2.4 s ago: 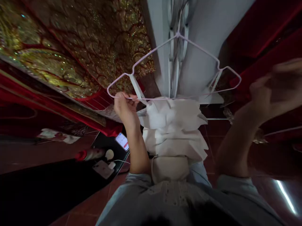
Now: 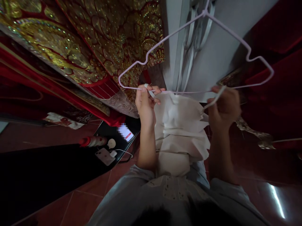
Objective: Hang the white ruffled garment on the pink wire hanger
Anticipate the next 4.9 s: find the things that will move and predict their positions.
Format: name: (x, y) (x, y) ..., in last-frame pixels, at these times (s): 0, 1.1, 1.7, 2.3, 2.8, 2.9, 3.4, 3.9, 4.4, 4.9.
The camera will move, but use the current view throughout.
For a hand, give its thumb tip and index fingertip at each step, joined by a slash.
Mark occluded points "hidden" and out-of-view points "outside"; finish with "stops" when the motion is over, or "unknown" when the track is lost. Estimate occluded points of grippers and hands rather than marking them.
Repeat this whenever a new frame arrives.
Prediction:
pink wire hanger: (198, 55) (193, 56) (191, 57) (195, 60) (196, 59) (194, 58) (190, 58) (199, 57) (200, 57) (191, 58)
left hand: (142, 82)/(150, 90) (129, 75)/(135, 79) (128, 72)/(135, 86) (159, 94)/(162, 99) (108, 82)/(112, 75) (131, 87)/(137, 86) (133, 85)/(140, 93) (138, 86)/(144, 94) (139, 86)/(145, 95) (125, 94)/(125, 91)
right hand: (215, 98)/(205, 87) (201, 102)/(204, 95) (225, 78)/(241, 65) (185, 106)/(186, 94) (187, 105)/(187, 93) (186, 108)/(185, 94) (226, 85)/(224, 74) (221, 92)/(231, 71) (226, 102)/(261, 85) (201, 99)/(202, 94)

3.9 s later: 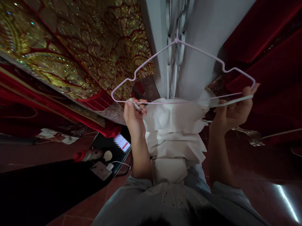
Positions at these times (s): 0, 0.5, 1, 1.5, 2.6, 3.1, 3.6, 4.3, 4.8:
pink wire hanger: (179, 72) (181, 71) (174, 73) (176, 74) (173, 72) stops
left hand: (130, 98)/(136, 104) (131, 98)/(138, 105) (120, 106)/(120, 103) (138, 82)/(133, 85) (118, 88)/(120, 99) (147, 106)/(148, 107) (154, 106)/(153, 105) (128, 97)/(137, 101) (130, 95)/(137, 106)
right hand: (203, 98)/(209, 80) (210, 106)/(233, 91) (188, 105)/(188, 100) (188, 107)/(191, 100) (203, 93)/(204, 83) (176, 110)/(176, 101) (176, 109)/(176, 100) (177, 112)/(176, 102) (217, 85)/(212, 75)

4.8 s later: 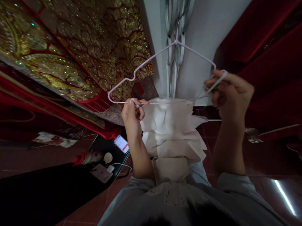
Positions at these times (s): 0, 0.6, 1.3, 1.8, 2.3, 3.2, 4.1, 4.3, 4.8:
white ruffled garment: (171, 134) (172, 135) (172, 141) (170, 140) (172, 140) (170, 137) (174, 136) (174, 135) (174, 138)
left hand: (132, 95)/(138, 106) (139, 101)/(141, 103) (140, 84)/(132, 86) (119, 95)/(127, 99) (125, 98)/(131, 102) (113, 96)/(105, 88) (136, 99)/(140, 105) (136, 99)/(139, 105) (142, 102)/(144, 103)
right hand: (217, 83)/(211, 74) (190, 105)/(190, 97) (186, 107)/(188, 100) (202, 104)/(204, 97) (216, 83)/(226, 71) (176, 113)/(176, 101) (197, 93)/(194, 88) (226, 82)/(221, 68) (191, 105)/(192, 92)

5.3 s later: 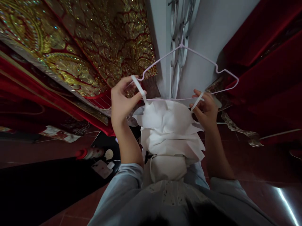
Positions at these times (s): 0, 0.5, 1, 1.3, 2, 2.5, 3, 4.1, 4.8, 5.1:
pink wire hanger: (179, 73) (182, 73) (178, 73) (175, 73) (176, 74) (174, 73) (174, 73) (180, 75) (177, 74) (173, 72)
left hand: (144, 90)/(136, 82) (123, 90)/(131, 97) (120, 88)/(126, 97) (119, 89)/(128, 97) (118, 93)/(119, 91) (123, 93)/(130, 100) (125, 91)/(131, 101) (129, 82)/(133, 88) (144, 91)/(141, 93) (130, 81)/(128, 80)
right hand: (189, 105)/(192, 92) (206, 102)/(218, 89) (214, 83)/(226, 71) (177, 113)/(178, 100) (180, 112)/(180, 102) (205, 97)/(206, 92) (251, 88)/(254, 82) (195, 108)/(201, 98) (188, 110)/(194, 100) (184, 112)/(190, 101)

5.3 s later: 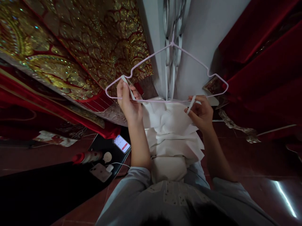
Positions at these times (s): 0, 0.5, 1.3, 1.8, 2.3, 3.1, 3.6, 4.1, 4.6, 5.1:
left hand: (124, 79)/(124, 80) (133, 80)/(133, 84) (115, 88)/(125, 90) (116, 89)/(125, 91) (115, 91)/(124, 93) (122, 92)/(127, 87) (122, 102)/(121, 97) (131, 112)/(130, 106) (140, 97)/(144, 104) (140, 97)/(144, 105)
right hand: (183, 111)/(188, 100) (180, 111)/(186, 100) (216, 85)/(225, 77) (206, 84)/(221, 63) (182, 114)/(181, 99) (180, 111)/(179, 103) (179, 114)/(178, 102) (182, 116)/(180, 103) (194, 106)/(195, 94) (210, 89)/(206, 80)

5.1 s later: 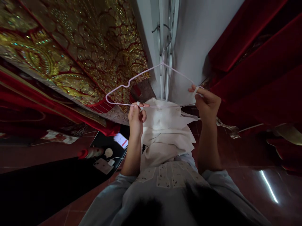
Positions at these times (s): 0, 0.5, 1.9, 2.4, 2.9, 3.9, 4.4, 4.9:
pink wire hanger: (159, 85) (169, 85) (166, 83) (163, 83) (168, 81) (162, 84) (161, 83) (165, 82)
left hand: (138, 103)/(141, 108) (146, 105)/(149, 109) (141, 100)/(140, 103) (139, 98)/(136, 102) (144, 102)/(146, 106) (127, 95)/(134, 107) (126, 95)/(133, 106) (131, 95)/(136, 105)
right hand: (194, 95)/(192, 88) (197, 107)/(198, 99) (173, 111)/(174, 103) (193, 94)/(199, 83) (172, 110)/(169, 103) (190, 102)/(193, 95) (207, 90)/(215, 80) (184, 103)/(185, 97)

